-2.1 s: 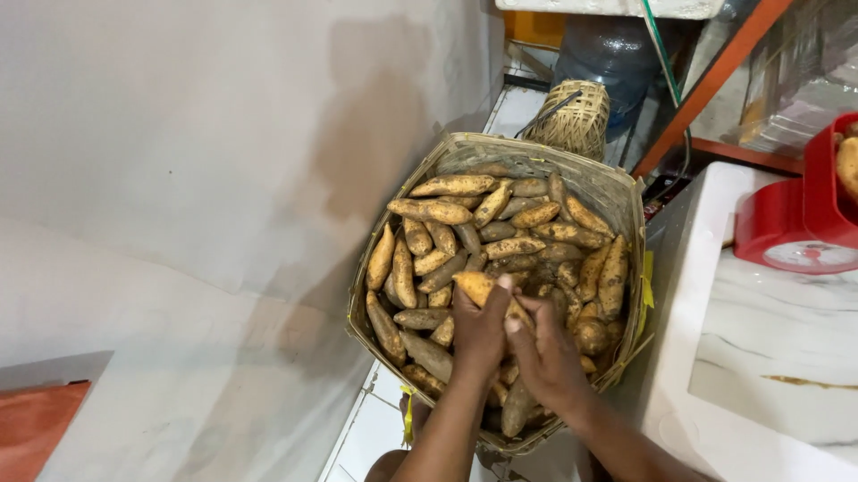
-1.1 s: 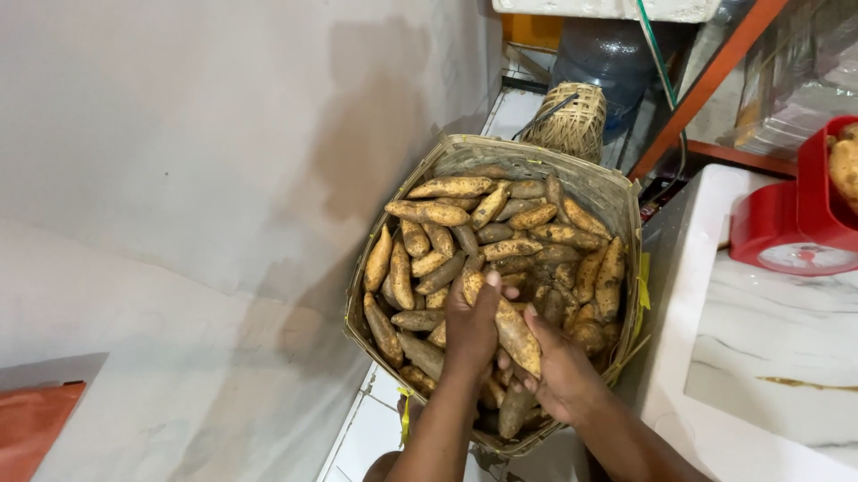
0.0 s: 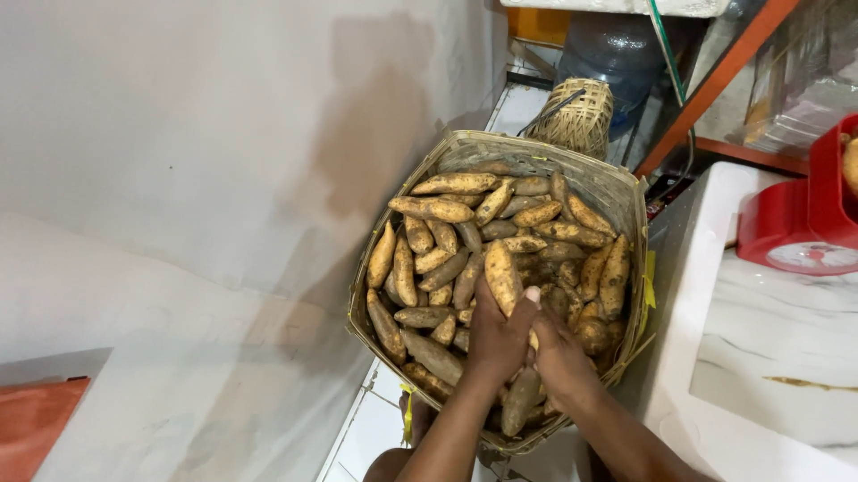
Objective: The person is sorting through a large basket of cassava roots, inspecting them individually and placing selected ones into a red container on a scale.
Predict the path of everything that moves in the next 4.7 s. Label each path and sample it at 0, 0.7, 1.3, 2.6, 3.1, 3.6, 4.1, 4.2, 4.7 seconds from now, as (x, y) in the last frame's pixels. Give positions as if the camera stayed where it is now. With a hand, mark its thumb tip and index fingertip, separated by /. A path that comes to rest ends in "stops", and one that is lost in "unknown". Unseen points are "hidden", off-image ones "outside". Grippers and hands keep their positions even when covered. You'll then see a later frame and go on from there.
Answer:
yellow-brown cassava root: (508, 291) (505, 292) (482, 311) (475, 315) (495, 298) (484, 320) (489, 288) (487, 296) (486, 313)
left hand: (529, 289)/(498, 273) (511, 283)/(486, 277) (489, 277)/(497, 286) (429, 256)/(460, 268) (483, 270)/(465, 271) (443, 263)/(472, 273) (508, 280)/(505, 280) (495, 274)/(487, 275) (454, 263)/(470, 260)
right hand: (536, 309)/(522, 310) (512, 324)/(515, 295) (507, 335)/(495, 312) (494, 347)/(496, 320) (512, 330)/(518, 314) (507, 336)/(488, 321) (509, 321)/(498, 300) (500, 333)/(499, 314) (506, 331)/(498, 321)

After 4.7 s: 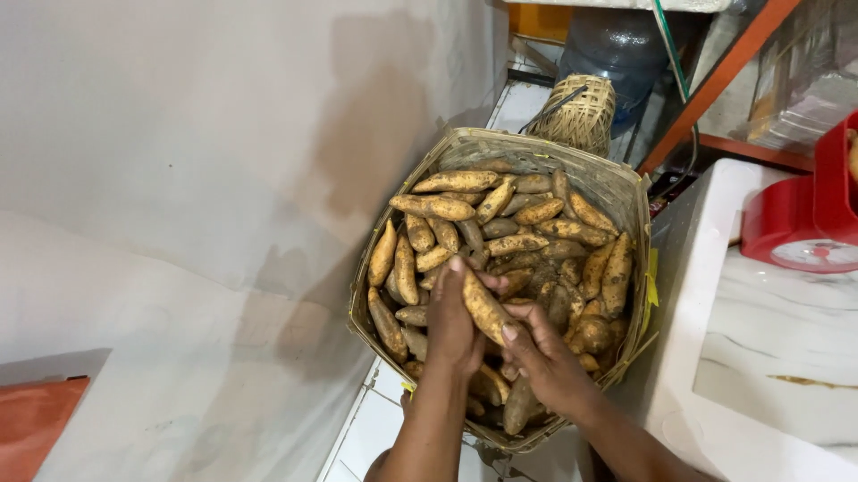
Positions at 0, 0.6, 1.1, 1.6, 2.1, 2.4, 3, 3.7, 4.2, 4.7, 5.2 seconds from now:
yellow-brown cassava root: (488, 311) (490, 316) (504, 293) (498, 308) (518, 287) (554, 319) (569, 297) (564, 309) (563, 309) (570, 303) (555, 296)
left hand: (456, 260)/(472, 257) (451, 260)/(476, 266) (516, 277)/(488, 271) (475, 264)/(483, 257) (499, 287)/(515, 269) (543, 298)/(559, 305) (574, 309)/(571, 313) unknown
right hand: (508, 329)/(500, 319) (500, 345)/(508, 324) (523, 324)/(529, 304) (509, 329)/(506, 310) (527, 312)/(537, 289) (559, 274)/(530, 270) (570, 272)/(543, 274) (586, 257)/(557, 276) (585, 260)/(556, 279) (577, 270)/(539, 281) (534, 301)/(558, 283)

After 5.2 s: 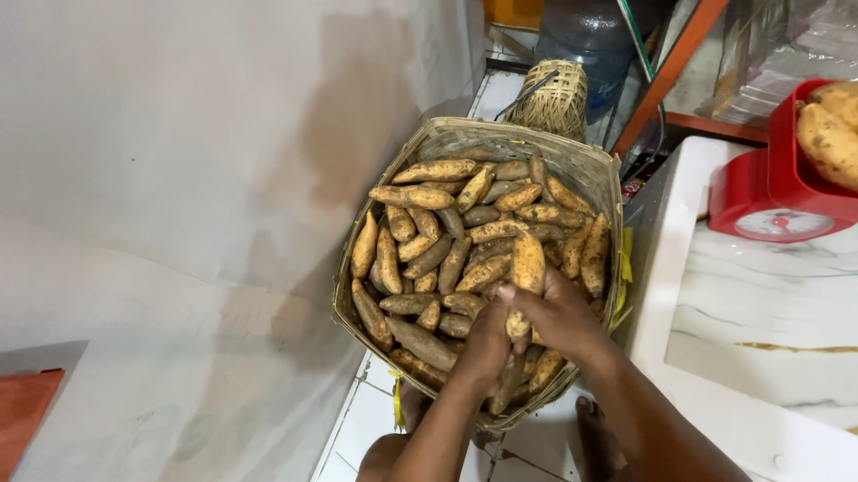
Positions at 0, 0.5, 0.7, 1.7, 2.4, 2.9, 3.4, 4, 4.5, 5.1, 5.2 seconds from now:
yellow-brown cassava root: (526, 281) (518, 284) (518, 286) (514, 308) (545, 294) (519, 277) (519, 270) (540, 287) (549, 290) (542, 289) (531, 285)
left hand: (499, 283)/(532, 307) (501, 290)/(520, 310) (498, 287)/(521, 325) (501, 301)/(522, 295) (544, 304)/(541, 309) (527, 299)/(515, 270) (502, 285)/(506, 265) (540, 301)/(536, 280) (559, 317)/(533, 279) (546, 314)/(528, 277) (541, 308)/(520, 270)
right hand: (504, 287)/(531, 269) (511, 271)/(519, 252) (507, 277)/(510, 270) (533, 252)/(502, 257) (573, 229)/(542, 246) (513, 263)/(548, 245) (519, 260)/(535, 246) (568, 238)/(523, 261) (571, 228)/(533, 271) (561, 228)/(529, 266) (539, 248)/(515, 263)

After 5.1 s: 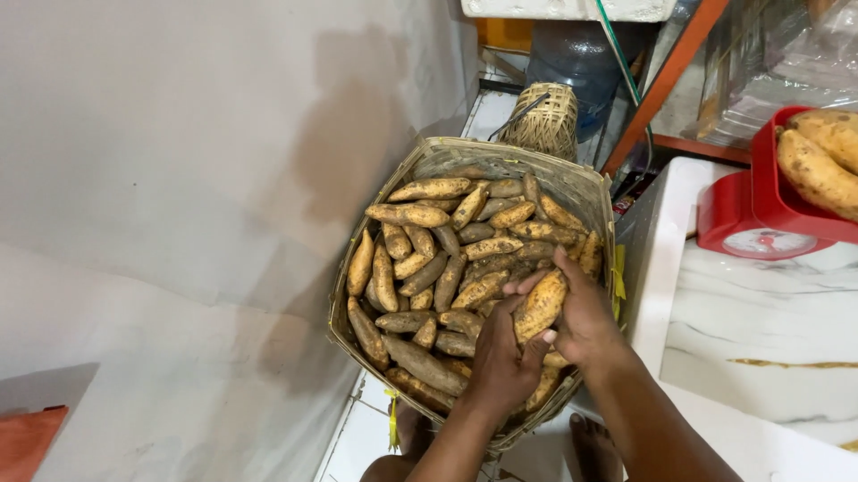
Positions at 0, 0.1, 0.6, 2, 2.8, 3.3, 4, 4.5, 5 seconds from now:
yellow-brown cassava root: (539, 307) (528, 303) (516, 298) (504, 290) (506, 291) (501, 288) (521, 303) (536, 306) (527, 317)
left hand: (543, 332)/(525, 295) (538, 327)/(516, 288) (529, 314)/(514, 289) (501, 319)/(490, 287) (491, 323)/(489, 290) (502, 314)/(487, 289) (528, 320)/(513, 297) (533, 318)/(526, 304) (519, 307)/(534, 302)
right hand: (556, 247)/(526, 284) (535, 267)/(512, 282) (513, 292)/(498, 270) (533, 268)/(527, 258) (537, 281)/(539, 269) (539, 267)/(533, 262) (537, 258)/(521, 288) (549, 250)/(523, 272) (527, 265)/(513, 267)

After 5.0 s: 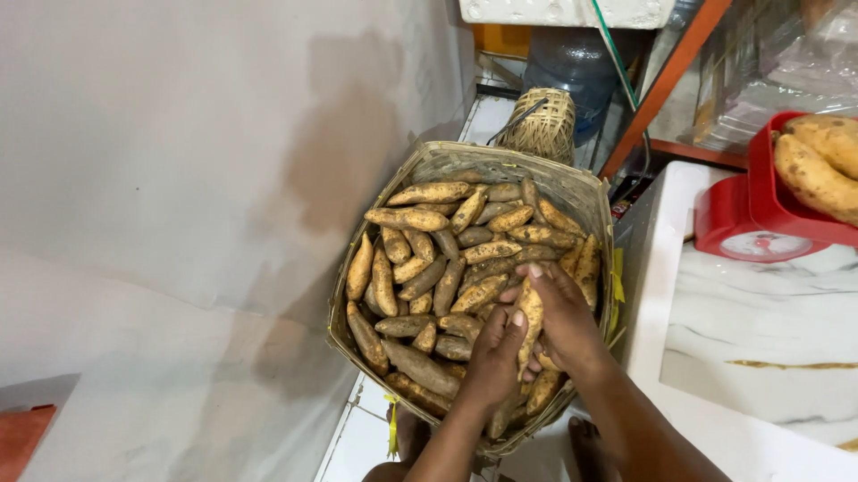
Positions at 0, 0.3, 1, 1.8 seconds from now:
yellow-brown cassava root: (528, 323) (521, 330) (540, 323) (509, 318)
left hand: (520, 312)/(535, 308) (505, 311)/(524, 297) (527, 314)/(546, 310) (484, 304)/(517, 304)
right hand: (528, 271)/(514, 272) (520, 272)/(530, 263) (545, 260)/(519, 276) (486, 304)/(497, 291)

